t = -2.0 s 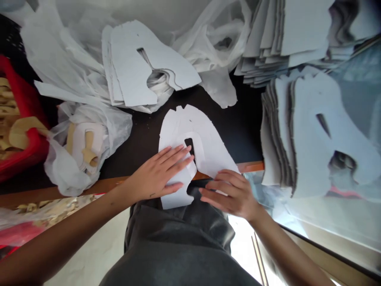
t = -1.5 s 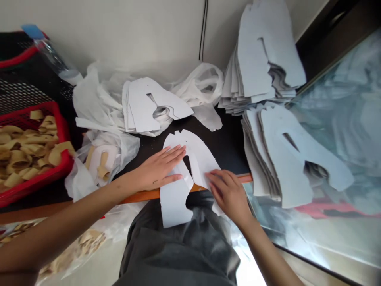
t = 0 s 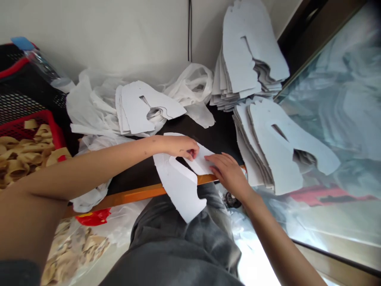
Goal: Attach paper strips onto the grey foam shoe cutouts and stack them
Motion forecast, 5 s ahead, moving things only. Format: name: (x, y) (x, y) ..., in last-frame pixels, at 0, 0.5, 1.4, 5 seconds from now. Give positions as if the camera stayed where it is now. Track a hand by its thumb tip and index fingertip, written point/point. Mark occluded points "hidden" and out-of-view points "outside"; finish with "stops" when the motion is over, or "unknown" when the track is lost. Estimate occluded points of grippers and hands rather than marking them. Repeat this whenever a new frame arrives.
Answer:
grey foam shoe cutout: (189, 168) (190, 171) (192, 172) (281, 141)
white U-shaped paper strip: (182, 156) (178, 158) (184, 164) hidden
left hand: (195, 159)/(194, 161) (190, 156)/(190, 157) (182, 175)/(191, 159) unknown
right hand: (212, 166)/(204, 159) (199, 159)/(202, 165) (199, 165)/(206, 170) (179, 113)/(170, 108)

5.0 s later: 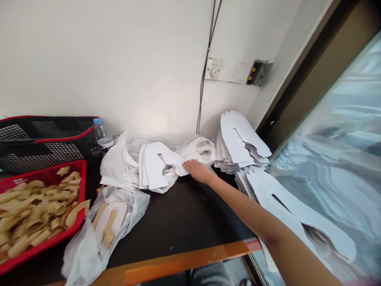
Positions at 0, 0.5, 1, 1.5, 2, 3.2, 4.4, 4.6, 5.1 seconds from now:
grey foam shoe cutout: (163, 163) (176, 179) (197, 242) (191, 244) (192, 243) (193, 249) stops
white U-shaped paper strip: (111, 218) (111, 218) (111, 218) (111, 218) (111, 218) (105, 220) (193, 221) (195, 207) (182, 214)
right hand: (191, 171)/(183, 166) (218, 183)/(202, 176) outside (199, 249)/(193, 223) (201, 250)/(194, 226) (200, 249)/(193, 227) (189, 235)/(188, 229) (188, 228)/(191, 222) (186, 231)/(184, 226)

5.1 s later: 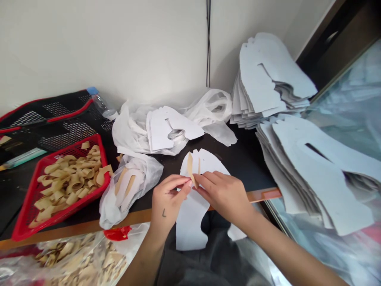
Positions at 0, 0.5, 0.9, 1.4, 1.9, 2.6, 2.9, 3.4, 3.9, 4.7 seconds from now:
white U-shaped paper strip: (192, 171) (185, 175) (187, 176) (192, 178) (193, 177) (192, 178) (191, 173) (198, 175) (212, 180) (217, 192)
left hand: (191, 183)/(193, 183) (190, 179)/(190, 183) (196, 182)/(195, 190) (199, 183)/(198, 192) (200, 185)/(199, 192) (201, 186)/(201, 192) (202, 185)/(200, 192) (193, 180)/(200, 177) (211, 181)/(212, 183) (207, 185)/(206, 185)
right hand: (197, 184)/(196, 181) (193, 195)/(189, 179) (201, 183)/(198, 183) (201, 182)/(201, 186) (204, 185)/(203, 190) (205, 188)/(204, 192) (201, 188)/(202, 193) (212, 175)/(208, 179) (223, 178)/(219, 182) (221, 185)/(226, 160)

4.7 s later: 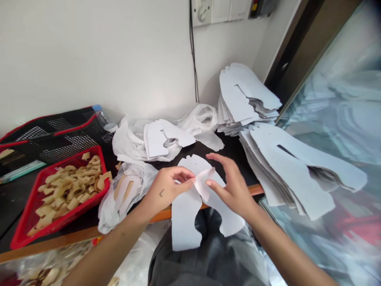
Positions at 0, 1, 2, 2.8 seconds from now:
white U-shaped paper strip: (202, 182) (188, 171) (191, 173) (183, 190)
left hand: (196, 180)/(196, 180) (188, 166)/(190, 170) (187, 179)/(187, 181) (176, 183)/(176, 193)
right hand: (206, 177)/(209, 157) (185, 174)/(185, 166) (197, 166)/(198, 171) (189, 183)/(190, 188)

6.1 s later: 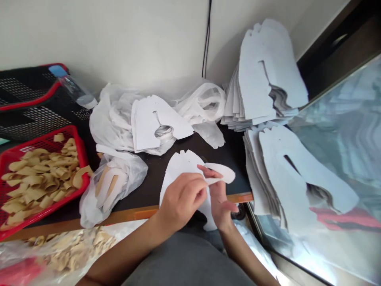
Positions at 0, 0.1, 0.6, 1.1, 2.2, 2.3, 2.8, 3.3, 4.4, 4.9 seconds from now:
white U-shaped paper strip: (217, 173) (203, 177) (194, 178) (187, 177) (188, 178) (188, 178) (188, 178) (186, 177) (185, 178) (182, 172)
left hand: (199, 186)/(208, 187) (195, 179)/(196, 178) (183, 170)/(175, 166) (178, 175)/(173, 166) (180, 177)/(184, 174) (180, 177)/(184, 174) (179, 177)/(184, 174) (179, 177)/(181, 172) (176, 177)/(178, 168) (171, 182)/(178, 167)
right hand: (239, 203)/(207, 175) (224, 197)/(210, 178) (204, 170)/(206, 171) (193, 171)/(196, 174) (194, 174)/(196, 177) (194, 174)/(196, 177) (194, 173)/(196, 177) (187, 173)/(198, 175) (197, 200)/(192, 201) (195, 188)/(192, 190)

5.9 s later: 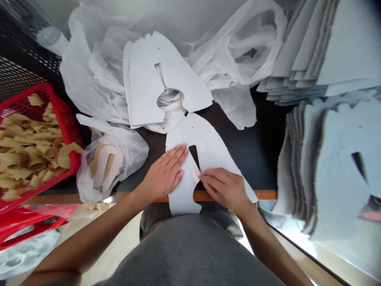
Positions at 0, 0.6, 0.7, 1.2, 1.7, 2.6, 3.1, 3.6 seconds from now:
grey foam shoe cutout: (198, 157) (198, 158) (198, 158) (199, 162) (199, 167) (203, 164) stops
white U-shaped paper strip: (192, 149) (192, 150) (192, 150) (195, 151) (202, 154) stops
left hand: (184, 171)/(189, 152) (183, 170)/(189, 151) (183, 170)/(189, 151) (187, 186)/(195, 163) (209, 155)/(220, 150) (216, 152)/(210, 155) (196, 169)/(208, 150) (196, 168)/(208, 151)
right hand: (205, 178)/(200, 179) (203, 177)/(201, 179) (204, 178)/(200, 180) (210, 189)/(196, 182) (219, 185)/(212, 177) (210, 164)/(213, 169) (215, 165)/(218, 171) (215, 166)/(218, 172)

